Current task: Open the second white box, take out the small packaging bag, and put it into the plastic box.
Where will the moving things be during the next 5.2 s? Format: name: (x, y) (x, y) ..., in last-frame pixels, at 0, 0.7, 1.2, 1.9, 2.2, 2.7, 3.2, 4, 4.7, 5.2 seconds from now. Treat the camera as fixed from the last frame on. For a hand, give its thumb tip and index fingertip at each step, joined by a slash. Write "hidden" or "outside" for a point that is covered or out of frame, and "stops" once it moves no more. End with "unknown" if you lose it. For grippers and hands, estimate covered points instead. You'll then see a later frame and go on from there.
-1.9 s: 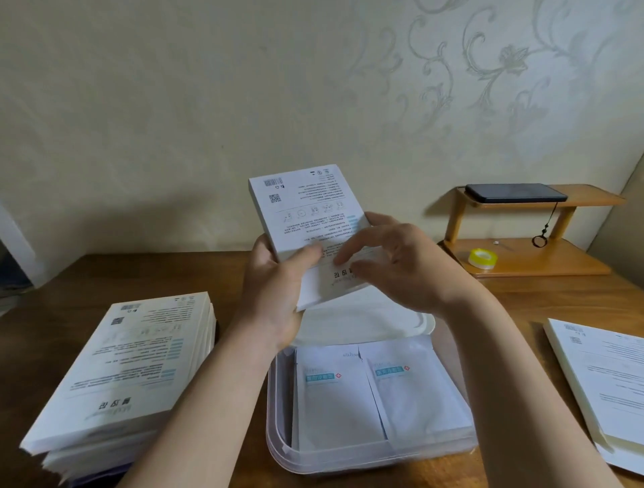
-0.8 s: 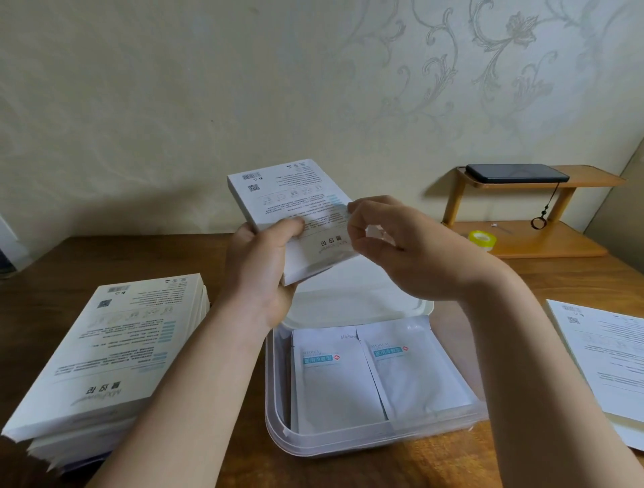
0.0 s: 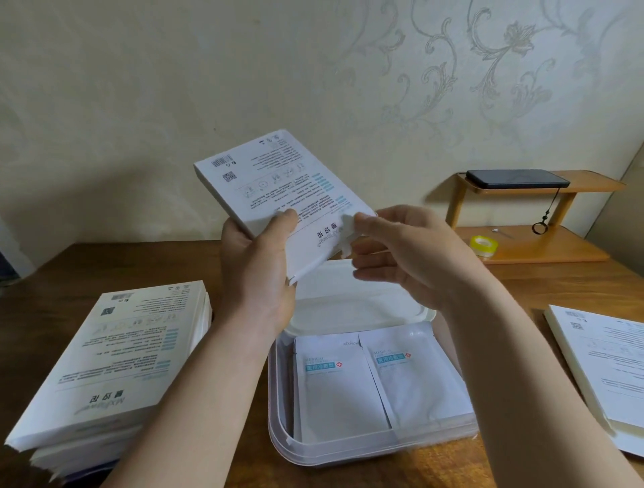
white printed cardboard box: (285, 201) (300, 211) (315, 218) (337, 227) (338, 228) (343, 226) (273, 206) (313, 195) (317, 194) (329, 229)
left hand: (297, 214)/(277, 198) (300, 215)/(297, 198) (296, 213)/(312, 210) (300, 222)/(326, 230) (308, 227)/(329, 227) (312, 230)/(336, 232) (285, 217)/(275, 198) (347, 242)/(341, 200) (345, 248)/(346, 217) (361, 293)/(293, 170)
right hand: (355, 217)/(359, 228) (372, 236)/(357, 220) (383, 226)/(363, 210) (372, 228)/(382, 211) (389, 202)/(388, 224) (398, 192)/(389, 196) (327, 236)/(320, 240) (366, 223)/(361, 224) (371, 218)/(367, 218) (380, 227)/(406, 228)

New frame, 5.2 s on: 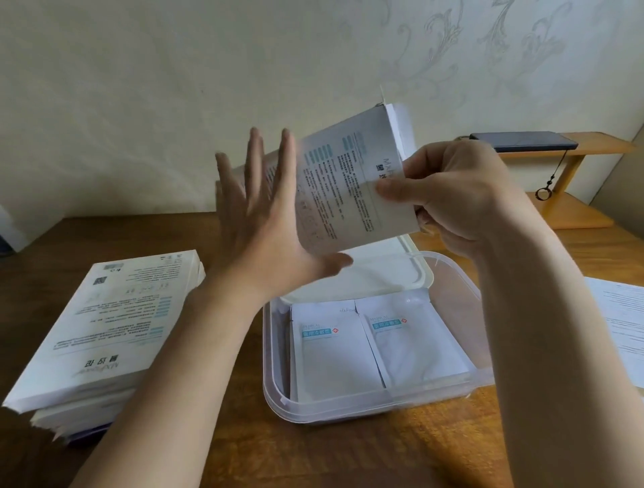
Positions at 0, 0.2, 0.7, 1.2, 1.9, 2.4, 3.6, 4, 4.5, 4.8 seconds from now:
white printed cardboard box: (322, 191) (321, 190) (300, 195) (277, 202) (257, 199) (247, 186) (263, 186) (276, 201) (290, 212) (298, 218)
white sachet with teal label: hidden (386, 153) (383, 162) (391, 155) (429, 157) (346, 309) (323, 358) (332, 353) stops
left hand: (356, 258)/(282, 128) (354, 269)/(295, 117) (340, 257)/(359, 143) (320, 262)/(328, 154) (305, 234)/(281, 135) (301, 213)/(253, 119) (313, 225)/(277, 125) (310, 253)/(316, 154) (321, 270)/(329, 150) (325, 276)/(342, 163)
right hand: (376, 188)/(403, 188) (368, 194)/(408, 185) (355, 181)/(381, 187) (418, 124)/(420, 138) (463, 128)/(457, 120) (352, 272)/(349, 264) (335, 384)/(296, 328) (376, 208)/(363, 207) (372, 201)/(355, 188) (356, 208)/(346, 211)

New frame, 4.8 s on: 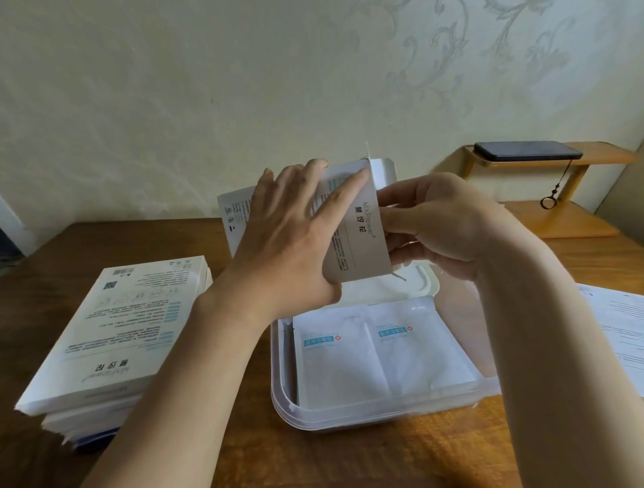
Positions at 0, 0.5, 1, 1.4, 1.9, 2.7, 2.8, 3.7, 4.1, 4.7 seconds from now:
white printed cardboard box: (307, 225) (314, 225) (292, 225) (283, 220) (287, 221) (287, 220) (287, 220) (296, 223) (316, 227) (331, 252)
white sachet with teal label: hidden (394, 213) (404, 192) (429, 180) (433, 254) (413, 335) (411, 340) (409, 347) (404, 351) (414, 352)
left hand: (332, 284)/(351, 173) (345, 277)/(377, 183) (327, 277)/(343, 185) (316, 277)/(336, 185) (320, 274)/(330, 176) (323, 274)/(329, 175) (323, 274)/(330, 176) (328, 281)/(348, 184) (354, 286)/(376, 185) (366, 313)/(406, 209)
right hand: (365, 217)/(355, 220) (383, 213)/(389, 222) (430, 164)/(419, 125) (497, 169)/(476, 149) (435, 192)/(436, 189) (415, 291)/(406, 277) (410, 291)/(412, 281) (407, 331)/(416, 321) (381, 361)/(355, 320) (388, 357)/(388, 327)

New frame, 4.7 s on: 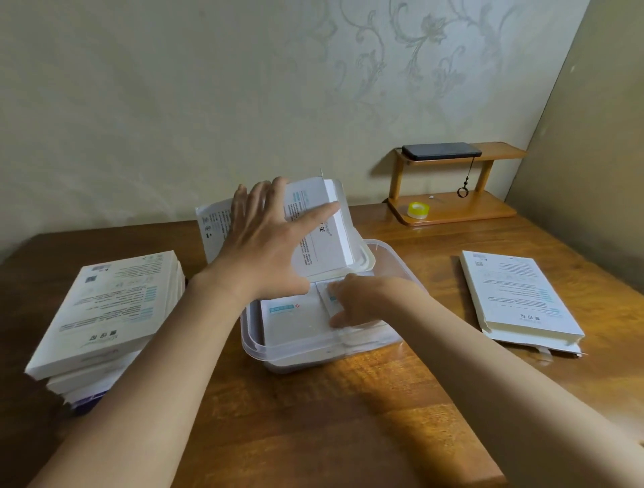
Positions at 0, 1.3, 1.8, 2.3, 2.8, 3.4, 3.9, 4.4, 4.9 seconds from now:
white printed cardboard box: (276, 234) (259, 262) (247, 270) (232, 255) (192, 258) (167, 281) (176, 286) (177, 289) (181, 292)
white sachet with teal label: (347, 308) (335, 382) stops
white sachet with teal label: hidden hidden (318, 246) (328, 217) (308, 214) (311, 281) (295, 305) (293, 320) (294, 322)
left hand: (306, 280)/(330, 199) (299, 315)/(295, 212) (290, 316)/(290, 223) (272, 302)/(272, 210) (230, 304)/(238, 216) (201, 316)/(214, 230) (207, 322)/(216, 238) (211, 325)/(223, 241) (217, 327)/(229, 242)
right hand: (331, 318)/(333, 297) (311, 261)/(306, 254) (293, 251)/(308, 252) (346, 191)/(347, 160) (342, 176)/(333, 169) (330, 246)/(325, 247) (309, 301)/(297, 263) (294, 333)/(285, 301) (301, 337)/(286, 303)

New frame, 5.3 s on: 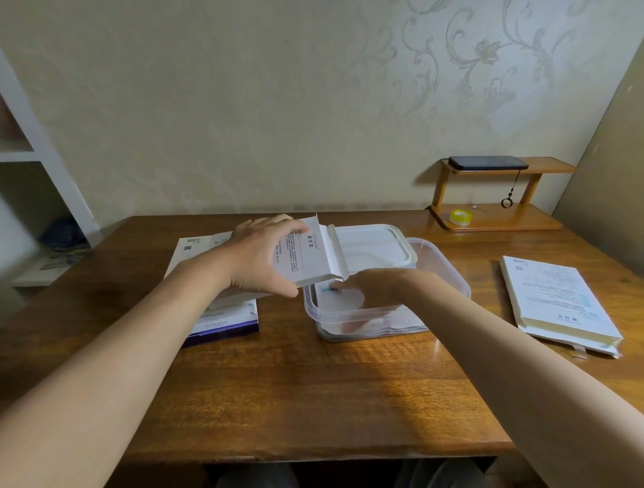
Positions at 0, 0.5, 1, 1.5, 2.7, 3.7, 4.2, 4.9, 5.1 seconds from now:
white printed cardboard box: (274, 259) (290, 254) (296, 253) (306, 251) (297, 242) (294, 242) (301, 247) stops
white sachet with teal label: hidden hidden hidden hidden (368, 210) (401, 277) (400, 296) stops
left hand: (301, 289)/(309, 226) (317, 293)/(319, 216) (325, 301)/(330, 218) (334, 302)/(344, 222) (327, 282)/(344, 210) (322, 279)/(338, 208) (327, 285)/(345, 216) stops
right hand: (333, 305)/(335, 294) (363, 227)/(355, 223) (355, 242)/(334, 248) (346, 248)/(350, 246) (385, 198)/(378, 193) (404, 246)/(391, 243) (382, 309)/(362, 275) (400, 325)/(376, 275) (402, 324)/(379, 277)

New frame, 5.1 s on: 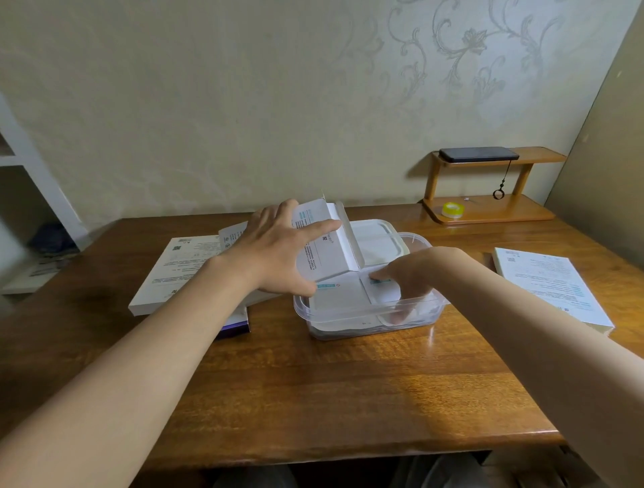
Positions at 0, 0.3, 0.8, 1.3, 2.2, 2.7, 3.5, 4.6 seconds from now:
white printed cardboard box: (289, 248) (289, 247) (291, 246) (297, 246) (298, 240) (291, 243) (259, 237) (248, 222)
white sachet with teal label: hidden hidden hidden hidden hidden (353, 225) (374, 194) (336, 285)
left hand: (319, 285)/(335, 215) (316, 285)/(335, 215) (318, 285)/(335, 214) (322, 286)/(341, 214) (322, 293)/(327, 198) (316, 293)/(323, 209) (300, 278)/(288, 207) (282, 261)/(269, 194)
right hand: (393, 320)/(370, 273) (375, 318)/(359, 267) (363, 312)/(355, 281) (376, 297)/(365, 259) (351, 240)/(322, 237) (339, 234)/(362, 218) (416, 186)/(393, 186) (335, 283)/(328, 248)

